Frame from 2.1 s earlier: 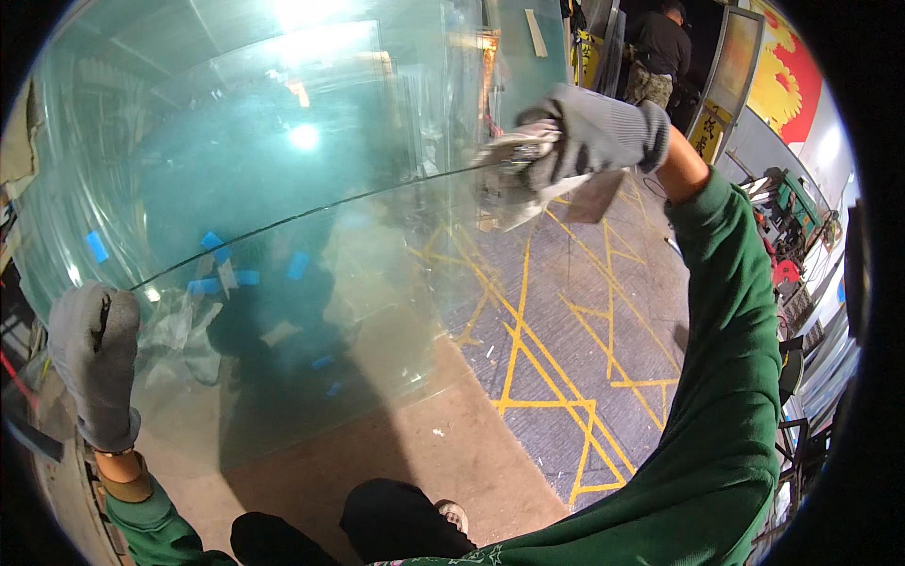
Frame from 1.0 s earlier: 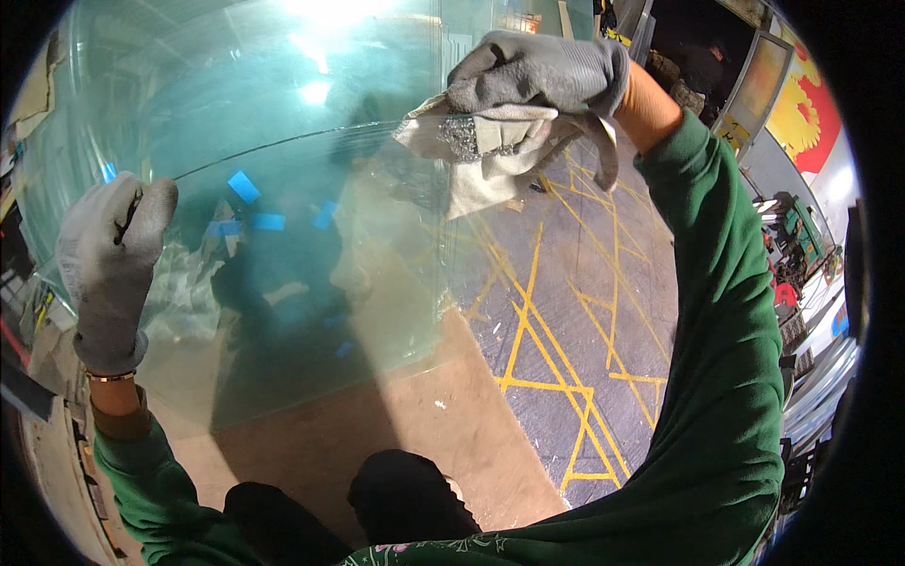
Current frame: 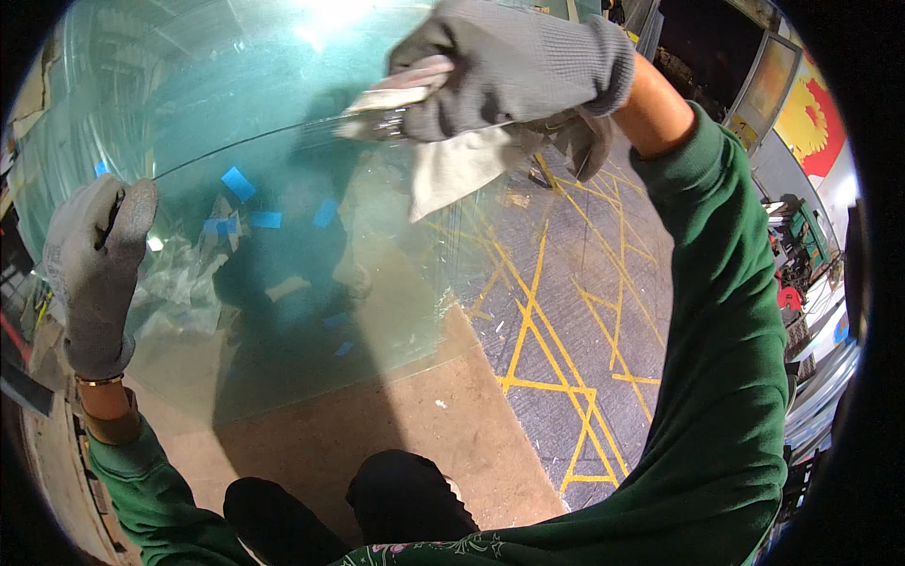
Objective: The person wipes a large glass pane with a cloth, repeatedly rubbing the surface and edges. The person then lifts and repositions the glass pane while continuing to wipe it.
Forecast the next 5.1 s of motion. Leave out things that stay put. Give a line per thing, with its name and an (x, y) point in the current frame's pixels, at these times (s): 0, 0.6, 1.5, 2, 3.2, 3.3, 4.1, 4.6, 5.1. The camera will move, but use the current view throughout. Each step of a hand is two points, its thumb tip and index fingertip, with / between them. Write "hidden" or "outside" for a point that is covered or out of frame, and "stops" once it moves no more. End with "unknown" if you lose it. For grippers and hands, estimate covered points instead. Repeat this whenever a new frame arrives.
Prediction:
off-white wiping cloth: (460, 139) (688, 138) (315, 159) (348, 153) (531, 123) (579, 123) (840, 335) (778, 431) (831, 333)
large clear glass pane: (311, 269) (380, 266) (175, 312) (137, 333) (163, 292) (170, 260) hidden (720, 3) (733, 89)
left hand: (130, 208)/(127, 198) (134, 185)/(113, 214) (40, 308)/(1, 302) (75, 369)/(90, 375) (56, 450)/(63, 442) (37, 439)/(46, 433) unknown
right hand: (447, 138)/(400, 98) (681, 77)/(680, 53) (321, 154)/(298, 99) (346, 151)/(332, 103) (556, 124)/(558, 117) (610, 127)/(592, 128) (845, 319)/(839, 318) (796, 394)/(785, 397) (838, 320)/(832, 325)

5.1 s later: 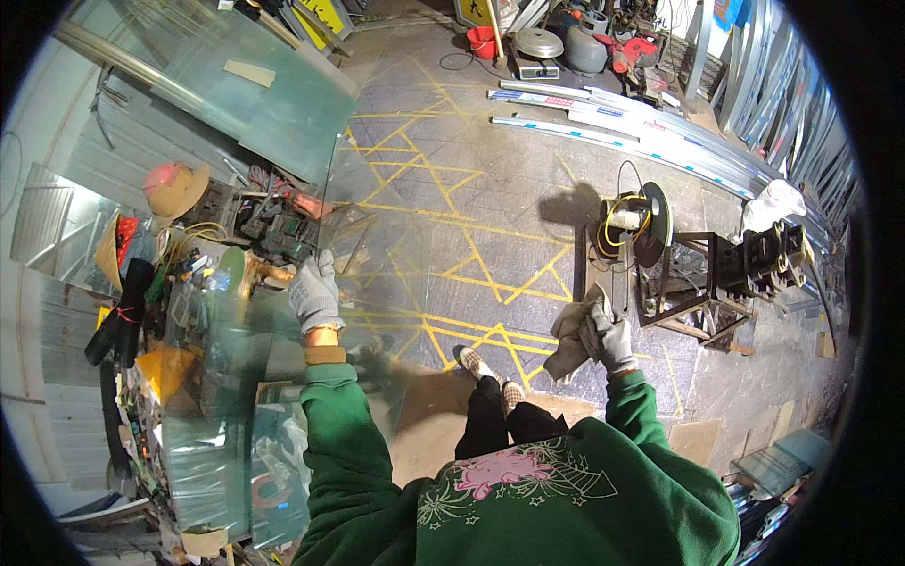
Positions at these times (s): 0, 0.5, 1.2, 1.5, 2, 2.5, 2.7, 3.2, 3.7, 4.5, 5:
off-white wiping cloth: (575, 335) (603, 293) (465, 172) (455, 181) (450, 176) (449, 183) (460, 182) (455, 190) (461, 181) (468, 163) (467, 154)
large clear glass pane: (361, 304) (402, 248) (391, 223) (380, 211) (368, 191) (411, 233) (413, 233) (427, 232) (407, 217) (443, 210) (437, 198)
left hand: (327, 250)/(317, 264) (388, 213)/(376, 228) (359, 220)/(355, 228) (368, 212)/(356, 221) (412, 161)/(395, 168) (426, 165)/(411, 171) (427, 169)/(415, 170) (434, 174)/(422, 173) (402, 148)/(363, 172) (438, 241)/(438, 266) (429, 224)/(424, 249)
right hand: (595, 305)/(591, 307) (630, 267)/(624, 275) (451, 149)/(458, 162) (439, 159)/(444, 171) (429, 158)/(446, 172) (430, 172)/(439, 181) (434, 171)/(440, 182) (442, 182)/(447, 188) (445, 175)/(446, 180) (471, 152)/(460, 167) (451, 153)/(467, 169)

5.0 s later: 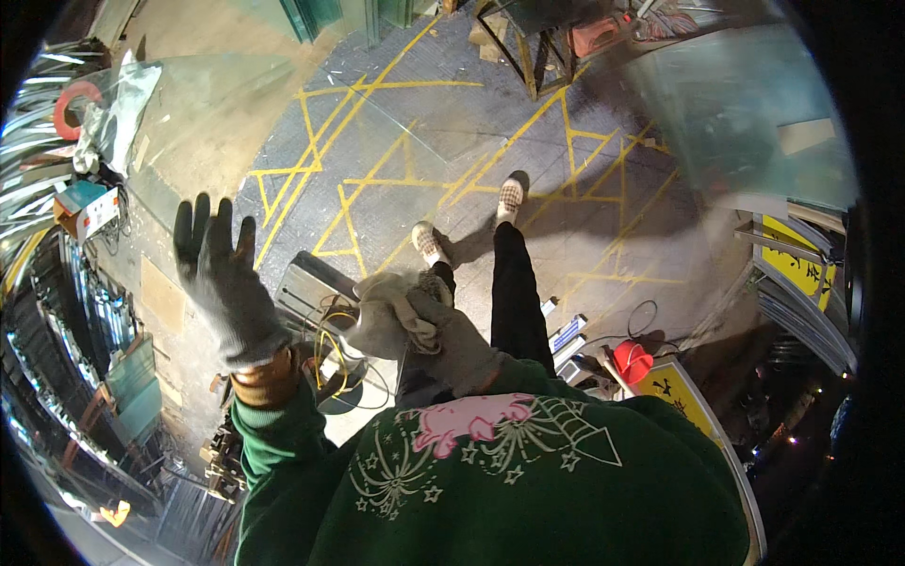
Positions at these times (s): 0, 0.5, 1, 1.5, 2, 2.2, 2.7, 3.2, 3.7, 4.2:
off-white wiping cloth: (394, 314) (409, 232) (409, 228) (409, 211) (416, 210) (409, 233) (412, 216) (398, 303) (411, 291) (493, 216)
large clear glass pane: (300, 238) (333, 187) (319, 232) (319, 213) (301, 244) (313, 227) (326, 219) (342, 210) (340, 231) (347, 243)
left hand: (223, 216)/(197, 188) (201, 252)/(186, 227) (185, 278)/(165, 263) (200, 272)/(173, 263) (163, 318)/(141, 304) (191, 283)/(164, 267) (213, 242)/(180, 236) (246, 217)/(240, 184) (212, 203)/(211, 181) (206, 197)/(194, 183)
right hand: (413, 295)/(382, 294) (422, 221)/(410, 218) (420, 217)/(412, 217) (434, 204)/(427, 201) (428, 198)/(417, 196) (426, 233)/(412, 225) (420, 205)/(415, 200) (425, 315)/(396, 292) (433, 300)/(405, 279) (484, 240)/(480, 233)

